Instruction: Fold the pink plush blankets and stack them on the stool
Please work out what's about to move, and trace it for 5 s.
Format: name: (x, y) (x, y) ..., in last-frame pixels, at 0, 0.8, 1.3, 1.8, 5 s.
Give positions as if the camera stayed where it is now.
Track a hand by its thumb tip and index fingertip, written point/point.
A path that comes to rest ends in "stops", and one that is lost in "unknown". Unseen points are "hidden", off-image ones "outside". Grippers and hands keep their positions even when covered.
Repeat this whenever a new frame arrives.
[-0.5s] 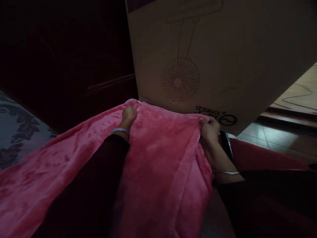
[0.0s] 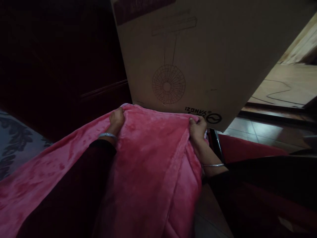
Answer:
pink plush blanket: (129, 185) (126, 181) (128, 181) (117, 188) (90, 206)
left hand: (124, 110)/(125, 112) (133, 113)/(134, 110) (128, 112)/(127, 110) (117, 119)/(117, 120) unknown

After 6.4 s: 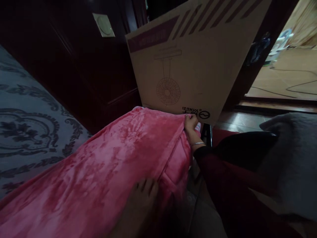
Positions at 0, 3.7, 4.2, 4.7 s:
pink plush blanket: (104, 178) (100, 216) outside outside
right hand: (187, 115)/(187, 116) (109, 201)/(108, 189) outside outside

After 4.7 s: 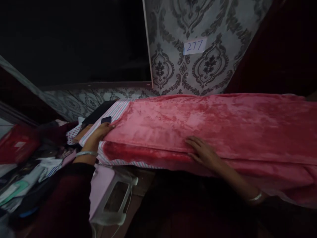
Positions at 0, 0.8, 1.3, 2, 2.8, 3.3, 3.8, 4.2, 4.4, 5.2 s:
pink plush blanket: (208, 129) (205, 129) (196, 128) (190, 127) (171, 129) (162, 127) (158, 127) (164, 129) (162, 126) (176, 126)
left hand: (116, 127)/(113, 127) (117, 132)/(114, 134) (115, 138)/(115, 137) (114, 138)/(112, 141) (111, 137)/(111, 142) (111, 138)/(113, 143) (111, 138)/(111, 145) (112, 138)/(111, 140) (106, 137)/(105, 139) (110, 128)/(107, 126)
right hand: (189, 151)/(184, 142) (188, 152)/(185, 149) (189, 151)/(182, 146) (186, 152)/(182, 150) (143, 110)/(142, 108) (137, 107)/(138, 108) (139, 105)/(139, 106) (142, 106)/(142, 106) (140, 99)/(139, 99) (166, 107)/(164, 104)

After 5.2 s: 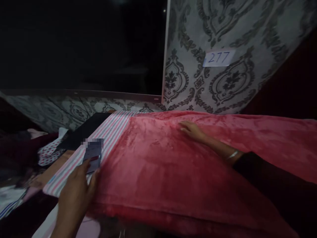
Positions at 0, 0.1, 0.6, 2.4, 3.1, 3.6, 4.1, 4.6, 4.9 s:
pink plush blanket: (203, 165) (210, 165) (224, 167) (213, 158) (221, 160) (218, 160) (223, 158) stops
left hand: (101, 168)/(95, 159) (124, 155)/(122, 143) (140, 142)/(136, 133) (141, 114)/(138, 118) (156, 132)/(154, 126) unknown
right hand: (180, 128)/(176, 124) (195, 134)/(191, 129) (268, 167)/(264, 155) (236, 133)/(235, 126) (237, 129)/(236, 123) (275, 164)/(270, 152) (295, 177)/(291, 162) (314, 145)/(299, 137) (291, 127)/(282, 119)

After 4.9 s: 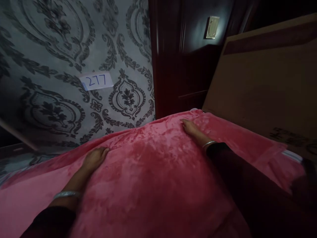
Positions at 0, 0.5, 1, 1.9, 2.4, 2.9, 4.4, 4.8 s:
pink plush blanket: (151, 178) (153, 176) (151, 186) (142, 209) (135, 206) (131, 219) (167, 197) (175, 181)
left hand: (107, 150)/(108, 151) (105, 149)/(105, 151) (93, 162)/(94, 154) outside unknown
right hand: (184, 126)/(180, 120) (182, 124)/(179, 121) (168, 148)/(166, 139) (168, 196)/(162, 177) unknown

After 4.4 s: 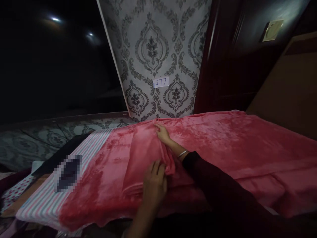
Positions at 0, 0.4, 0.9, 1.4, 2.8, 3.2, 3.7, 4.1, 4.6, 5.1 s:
pink plush blanket: (203, 149) (208, 147) (214, 147) (215, 149) (208, 150) (208, 148) (218, 147) (220, 149) (219, 152) (219, 148)
left hand: (159, 175)/(166, 164) (178, 184)/(183, 173) (192, 182)/(193, 175) (200, 190)/(199, 176) (158, 136)/(155, 131) (159, 137)/(157, 130) (156, 146)/(155, 139) (152, 169)/(147, 157) (155, 186)/(149, 166) (144, 188)/(150, 174)
right hand: (157, 132)/(153, 124) (171, 139)/(171, 129) (178, 138)/(175, 131) (179, 139)/(176, 131) (178, 130)/(176, 127) (168, 135)/(171, 129) (184, 145)/(183, 138) (192, 161)/(187, 146) (195, 163)/(191, 149) (196, 161)/(193, 148)

